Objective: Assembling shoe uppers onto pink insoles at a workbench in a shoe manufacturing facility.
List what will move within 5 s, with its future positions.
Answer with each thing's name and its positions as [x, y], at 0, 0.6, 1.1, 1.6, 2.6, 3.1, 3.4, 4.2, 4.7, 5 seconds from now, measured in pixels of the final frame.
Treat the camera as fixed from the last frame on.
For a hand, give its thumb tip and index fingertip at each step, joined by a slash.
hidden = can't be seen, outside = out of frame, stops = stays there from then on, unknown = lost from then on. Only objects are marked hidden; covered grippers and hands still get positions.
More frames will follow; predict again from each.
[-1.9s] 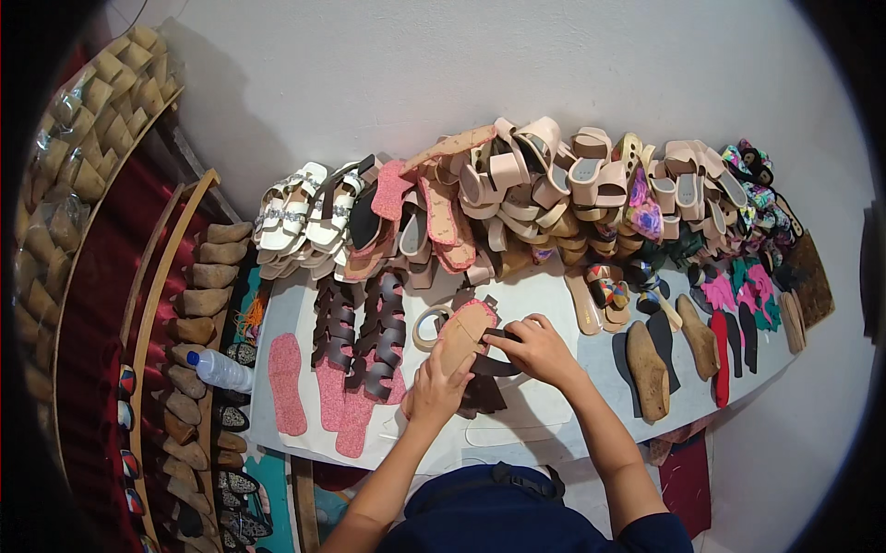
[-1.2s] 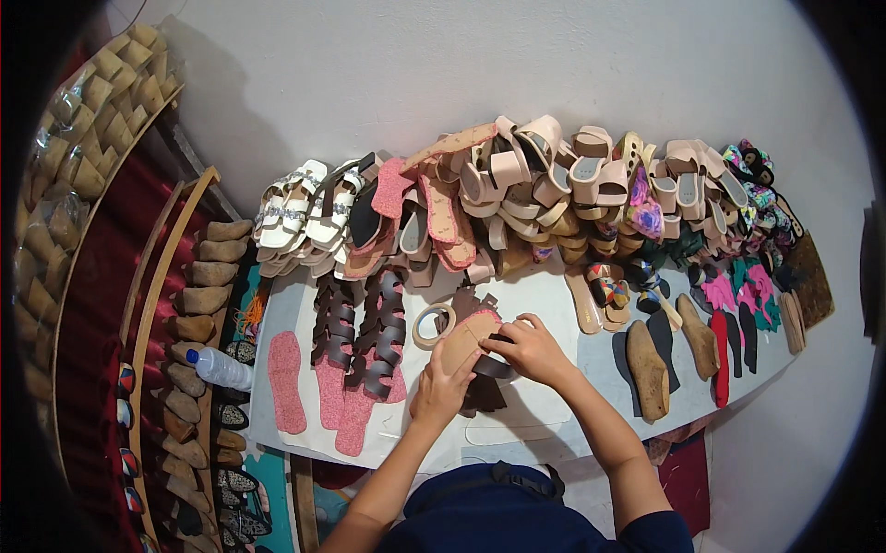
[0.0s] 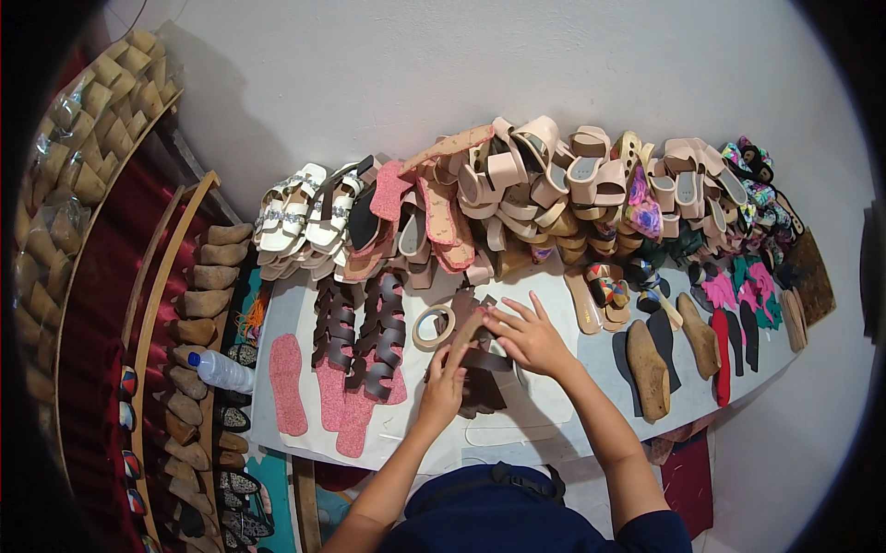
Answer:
pink insole with brown strap upper: [462, 348] [454, 361] [462, 366] [466, 372] [475, 376] [479, 377] [481, 376] stops
left hand: [466, 371]/[466, 348] [429, 355]/[447, 345] [438, 356]/[457, 347] [440, 362]/[455, 352] [448, 367]/[458, 360] [454, 366]/[461, 357] [454, 369]/[460, 359] [452, 381]/[454, 361] [456, 384]/[458, 372] [456, 384]/[458, 375]
right hand: [500, 346]/[490, 322] [507, 331]/[502, 325] [507, 329]/[503, 322] [508, 335]/[506, 325] [505, 349]/[501, 326] [503, 347]/[505, 326] [508, 347]/[507, 329] [513, 355]/[504, 356] stops

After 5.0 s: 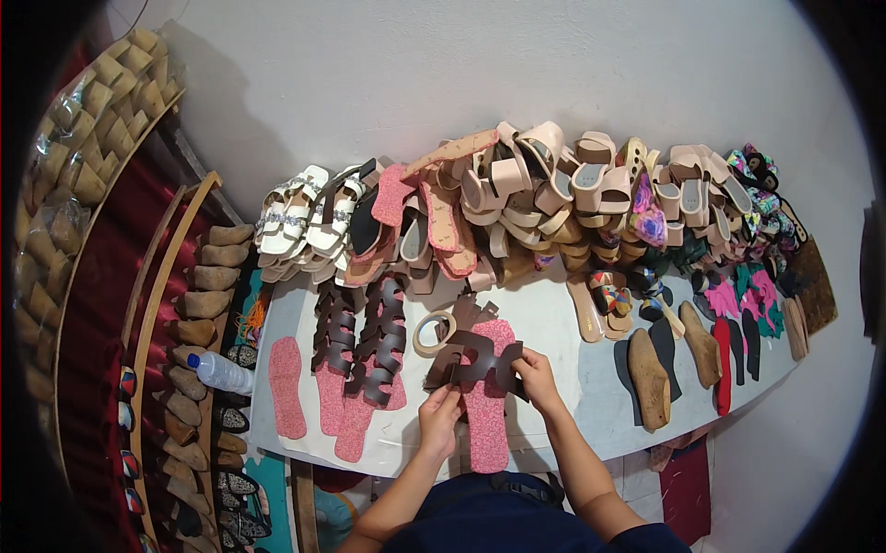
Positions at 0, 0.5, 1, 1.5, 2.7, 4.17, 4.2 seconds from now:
left hand: [455, 391]/[458, 383] [469, 391]/[472, 385] [469, 397]/[479, 386] [449, 354]/[456, 349] [465, 365]/[470, 358] [447, 366]/[459, 362] [449, 366]/[461, 362]
right hand: [512, 361]/[503, 362] [514, 358]/[505, 358] [522, 359]/[515, 360] [520, 360]/[512, 361] [511, 360]/[499, 356] [506, 385]/[506, 363] [506, 383]/[506, 362]

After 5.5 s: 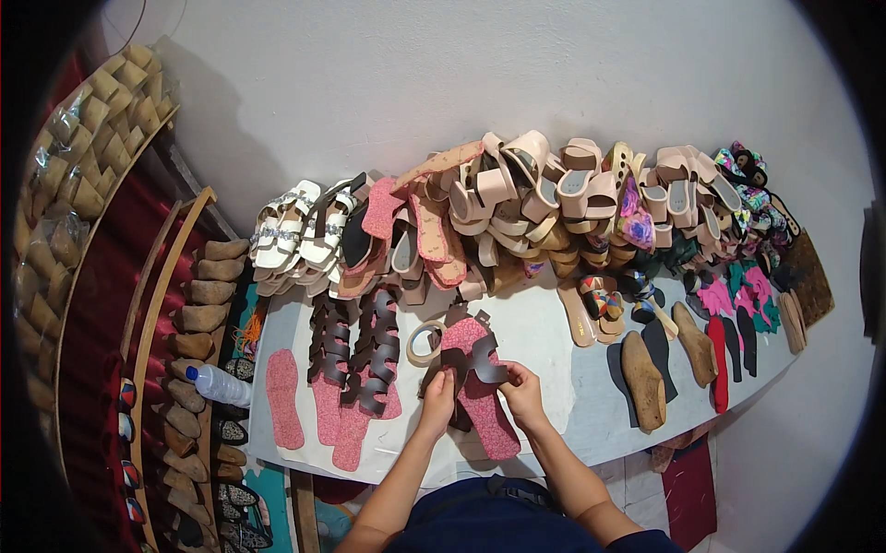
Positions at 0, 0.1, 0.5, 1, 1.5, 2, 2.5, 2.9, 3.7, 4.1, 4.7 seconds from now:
left hand: [447, 371]/[456, 370] [446, 373]/[447, 365] [458, 398]/[449, 380] [450, 385]/[445, 371] [459, 394]/[456, 375] [456, 390]/[454, 370] [458, 388]/[457, 368] [424, 359]/[427, 348] [446, 373]/[451, 357] [443, 371]/[443, 353] [454, 389]/[450, 376]

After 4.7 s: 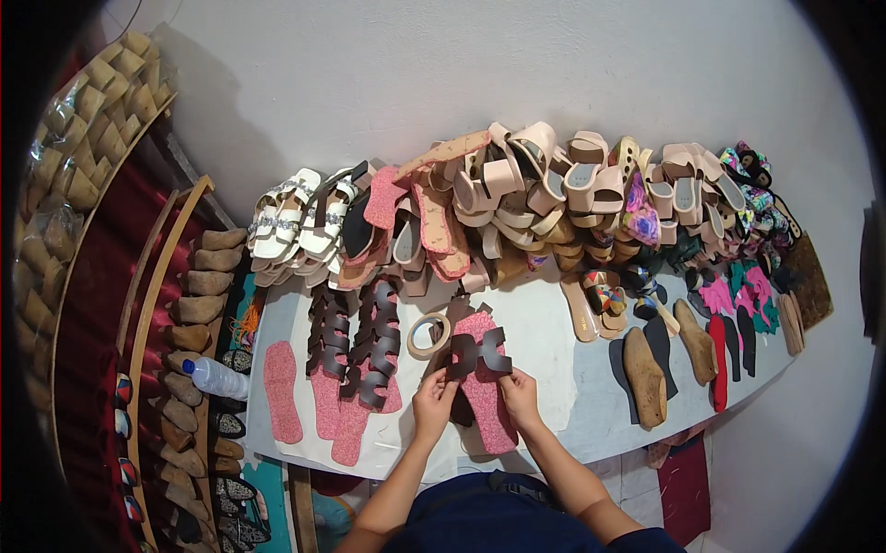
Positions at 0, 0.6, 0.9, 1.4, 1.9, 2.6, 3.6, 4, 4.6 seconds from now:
pink insole with brown strap upper: [483, 379] [483, 379] [479, 378] [451, 385] [394, 388] [313, 341] [298, 330] stops
pink insole: [282, 391] [282, 391] [282, 391] [282, 391] [282, 391] [282, 391] [277, 396] [287, 397] [319, 387]
left hand: [455, 383]/[451, 370] [456, 389]/[451, 377] [456, 382]/[454, 371] [432, 389]/[428, 376] [387, 402]/[381, 387] [301, 383]/[282, 361] [286, 394]/[266, 369] [299, 395]/[278, 363] [312, 381]/[317, 374]
right hand: [498, 370]/[490, 374] [497, 374]/[490, 374] [493, 374]/[485, 376] [468, 393]/[464, 386] [415, 411]/[411, 401] [327, 365]/[326, 348] [310, 357]/[314, 336] [303, 372]/[306, 359] [329, 369]/[339, 352]

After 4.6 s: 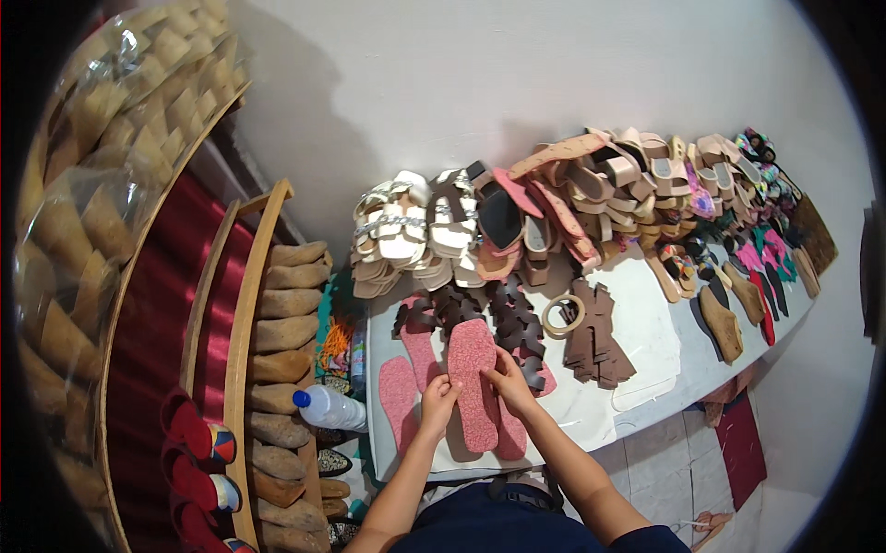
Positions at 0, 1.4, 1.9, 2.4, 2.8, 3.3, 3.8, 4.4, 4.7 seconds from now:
pink insole: [473, 386] [573, 342] [555, 359] [566, 361] [595, 354] [604, 338] [609, 348] [615, 348] [616, 351]
brown H-shaped strap upper: hidden [596, 326] [592, 312] [595, 314] [626, 305] [611, 325] [617, 335] [623, 320] [622, 322]
left hand: [460, 383]/[459, 376] [564, 343]/[564, 344] [553, 363]/[543, 363] [562, 367]/[549, 367] [589, 359]/[584, 350] [602, 355]/[588, 336] [601, 358]/[599, 346] [603, 345]/[611, 344] [597, 343]/[611, 344]
right hand: [484, 364]/[487, 347] [601, 338]/[599, 331] [586, 345]/[587, 324] [617, 340]/[611, 328] [639, 310]/[637, 290] [626, 355]/[619, 343] [636, 327]/[636, 312] [642, 307]/[640, 303] [641, 307]/[638, 304]

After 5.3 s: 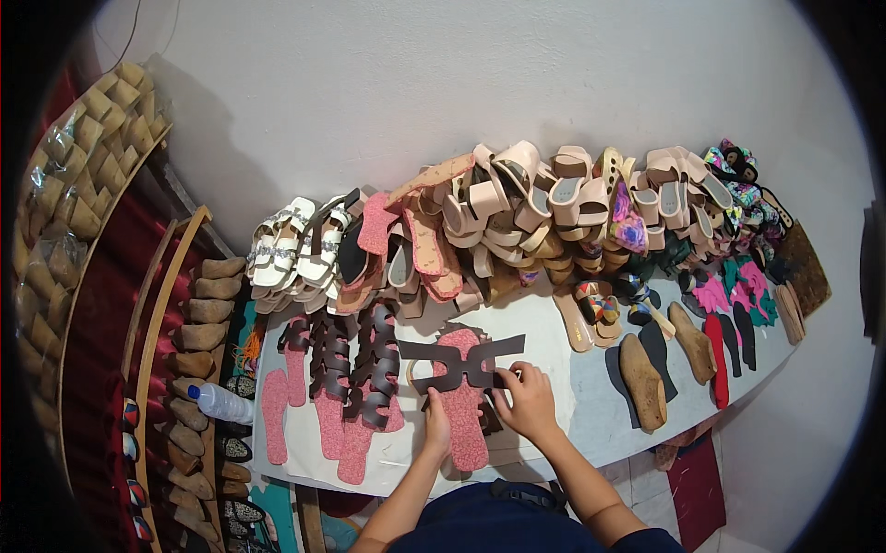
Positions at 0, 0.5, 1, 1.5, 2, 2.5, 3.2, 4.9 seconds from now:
pink insole: [462, 400] [469, 399] [471, 400] [480, 394] stops
brown H-shaped strap upper: [464, 366] [463, 362] [467, 364] [479, 364] [476, 361] [479, 362] [473, 362] [481, 355]
left hand: [430, 388]/[469, 388] [439, 389]/[455, 390] [439, 392]/[460, 394] [446, 385]/[456, 388] [438, 381]/[438, 377] [451, 394]/[448, 379] [452, 395]/[449, 376] [454, 387]/[456, 375]

